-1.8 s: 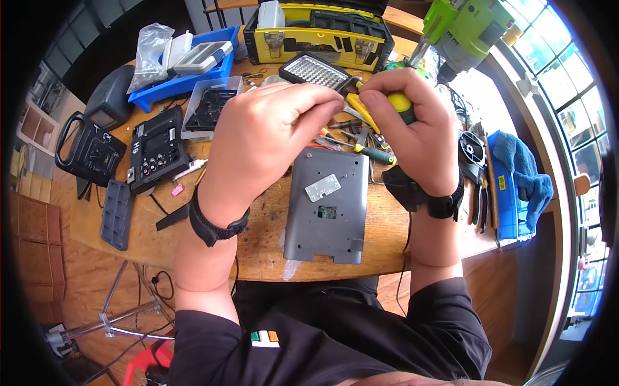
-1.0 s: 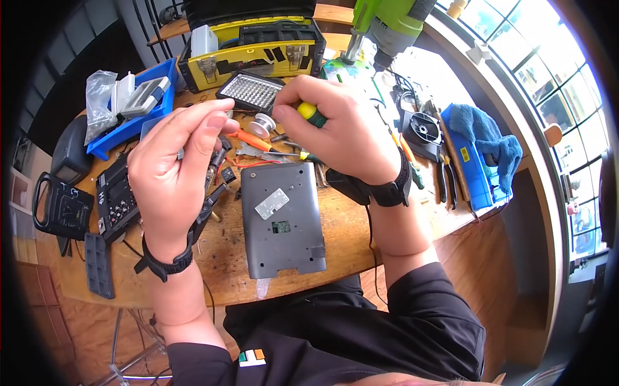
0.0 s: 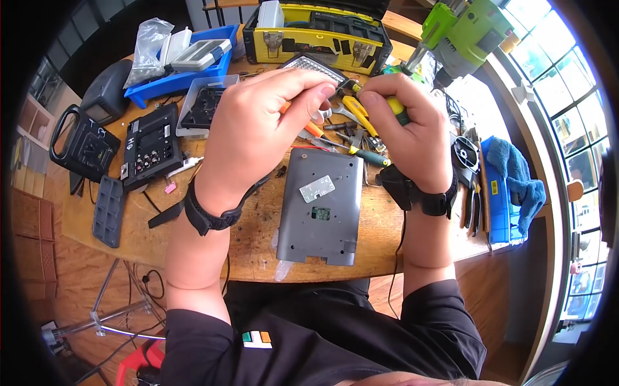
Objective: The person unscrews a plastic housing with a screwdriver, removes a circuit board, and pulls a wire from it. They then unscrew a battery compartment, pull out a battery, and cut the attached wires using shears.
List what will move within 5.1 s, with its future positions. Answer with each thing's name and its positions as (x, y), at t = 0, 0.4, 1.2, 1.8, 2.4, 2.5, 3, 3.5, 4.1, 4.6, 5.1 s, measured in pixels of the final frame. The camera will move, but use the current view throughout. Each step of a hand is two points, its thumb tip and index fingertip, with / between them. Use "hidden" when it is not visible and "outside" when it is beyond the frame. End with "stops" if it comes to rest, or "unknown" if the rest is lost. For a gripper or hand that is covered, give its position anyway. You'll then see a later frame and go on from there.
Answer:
green and yellow screwdriver: (396, 108) (388, 111) (409, 104) (405, 112) (395, 117) (399, 117) (405, 113) (398, 115) (398, 111) (403, 113) (398, 116)
left hand: (325, 92)/(329, 84) (330, 102)/(336, 90) (311, 80)/(317, 73) (316, 82)/(322, 79) (334, 100)/(336, 94) (335, 101)/(337, 94) (326, 92)/(332, 87) (337, 106)/(342, 99) (337, 116)/(343, 110) (340, 111)/(346, 114) (342, 112)/(345, 109)
right hand: (367, 98)/(368, 93) (360, 101)/(360, 96) (382, 93)/(383, 90) (373, 103)/(379, 101) (360, 109)/(364, 98) (362, 106)/(368, 98) (372, 103)/(377, 95) (364, 105)/(369, 96) (363, 103)/(367, 94) (366, 103)/(368, 95) (359, 110)/(368, 102)

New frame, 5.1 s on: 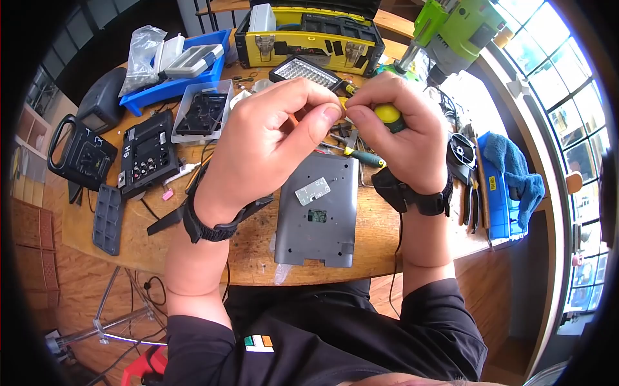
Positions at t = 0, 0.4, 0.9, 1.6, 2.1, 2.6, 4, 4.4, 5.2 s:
green and yellow screwdriver: (389, 116) (390, 117) (385, 120) (387, 120) (384, 120) (381, 121) (384, 129) (383, 133) (389, 125)
short thin wire: hidden hidden hidden hidden (342, 110) (336, 122) (341, 115) hidden hidden
left hand: (331, 114)/(334, 111) (329, 109)/(329, 113) (334, 117)/(330, 117) (326, 111)/(326, 114) (331, 109)/(329, 118) (343, 128)/(327, 119) (329, 111)/(332, 128) (333, 115)/(331, 132) (336, 122)/(335, 118)
right hand: (349, 111)/(357, 103) (350, 110)/(360, 105) (344, 111)/(355, 107) (350, 112)/(358, 97) (343, 119)/(353, 106) (343, 118)/(353, 107) (347, 120)/(346, 107) (345, 124)/(346, 112) (356, 115)/(364, 110)

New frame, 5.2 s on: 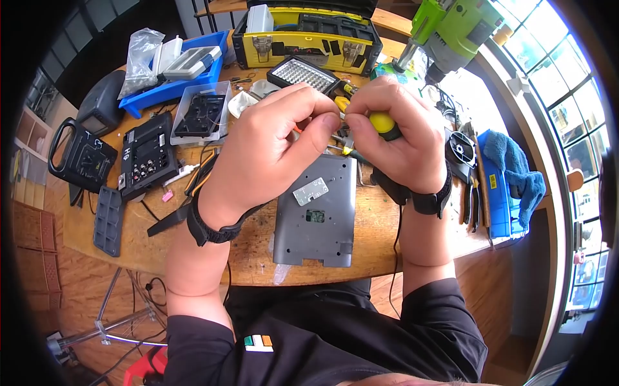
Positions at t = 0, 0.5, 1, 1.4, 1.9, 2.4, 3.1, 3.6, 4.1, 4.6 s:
green and yellow screwdriver: (384, 124) (391, 113) (413, 105) (435, 159) (391, 218) (396, 223) (388, 223) (378, 215) stops
left hand: (330, 122)/(330, 118) (322, 112)/(324, 110) (304, 96)/(310, 101) (254, 83)/(272, 79) (211, 86)/(239, 83) (180, 84)/(211, 75) (197, 85)/(232, 76) (200, 84)/(233, 75) (225, 93)/(250, 87) (237, 91)/(256, 94)
right hand: (351, 115)/(357, 110) (358, 104)/(364, 98) (381, 98)/(386, 71) (441, 135)/(451, 90) (392, 194)/(401, 176) (416, 215)/(415, 210) (395, 241)/(403, 227) (386, 236)/(397, 221) (435, 204)/(446, 191) (417, 178)/(429, 178)

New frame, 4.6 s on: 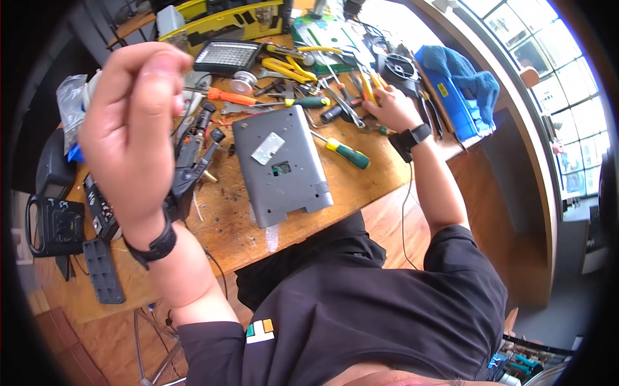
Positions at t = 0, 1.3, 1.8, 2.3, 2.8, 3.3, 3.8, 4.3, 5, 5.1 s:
yellow-handled cable shears: (368, 82) outside (185, 20) (186, 36) (183, 34) (193, 33) (194, 36) (198, 35) (201, 34) (203, 34)
left hand: (165, 58)/(182, 57) (97, 62)/(114, 66) (96, 57)/(114, 59) (91, 60)/(109, 57) (104, 59)/(114, 58) (115, 57)/(110, 53) (115, 58)/(110, 53) (119, 61)/(114, 56) (115, 63)/(111, 58) (113, 62)/(110, 59)
right hand: (366, 105)/(377, 101) outside/(286, 28) (312, 32)/(320, 88) (313, 44)/(321, 85) (314, 35)/(326, 87) (320, 42)/(330, 83) (320, 51)/(334, 81) (319, 55)/(333, 81) (324, 55)/(336, 77) (325, 55)/(337, 77)

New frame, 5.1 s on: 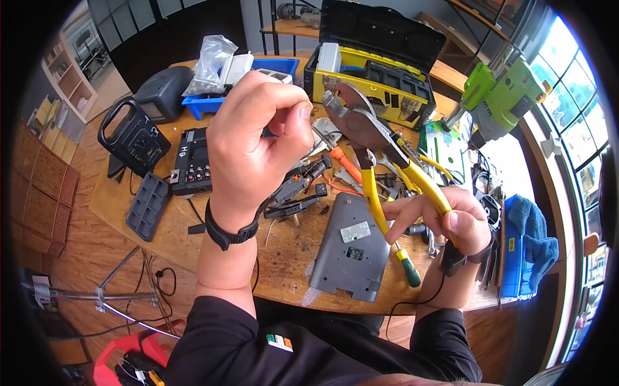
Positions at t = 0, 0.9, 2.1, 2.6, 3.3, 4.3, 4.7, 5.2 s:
yellow-handled cable shears: (385, 155) (383, 158) (385, 166) (389, 172) (389, 177) (391, 188) stops
short thin wire: (315, 105) (319, 105) (324, 121) (320, 122) (323, 127) (321, 136) (322, 139) (323, 142)
left hand: (301, 106)/(302, 105) (305, 110)/(307, 110) (308, 128)/(314, 122) (300, 131)/(309, 124) (301, 138)/(310, 130) (298, 147)/(306, 144) (299, 146)/(307, 141) (300, 154)/(308, 147)
right hand: (446, 219)/(443, 233) (446, 219)/(443, 233) (455, 220)/(449, 235) (457, 219)/(453, 239) (457, 221)/(453, 240) (457, 228)/(453, 239) stops

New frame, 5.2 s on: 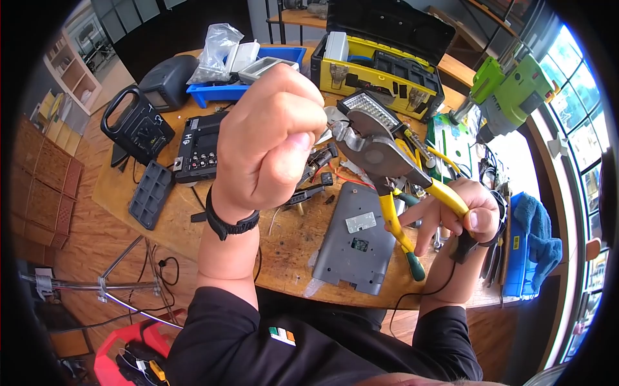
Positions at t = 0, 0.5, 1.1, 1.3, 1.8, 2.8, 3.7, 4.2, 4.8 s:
yellow-handled cable shears: (401, 177) (402, 183) (402, 182) (401, 184) (403, 187) (407, 202) (371, 229) (370, 236) (370, 240)
short thin wire: (331, 124) (334, 131) (335, 132) (334, 130) hidden hidden hidden (332, 191) (331, 199)
left hand: (306, 136)/(315, 129) (308, 145)/(320, 134) (307, 149)/(323, 136) (308, 151)/(322, 135) unknown
right hand: (468, 220)/(463, 232) (469, 219)/(464, 233) (468, 219)/(464, 233) (468, 221)/(464, 232) (471, 223)/(464, 235) (453, 248)/(442, 266) (412, 254)/(406, 271) stops

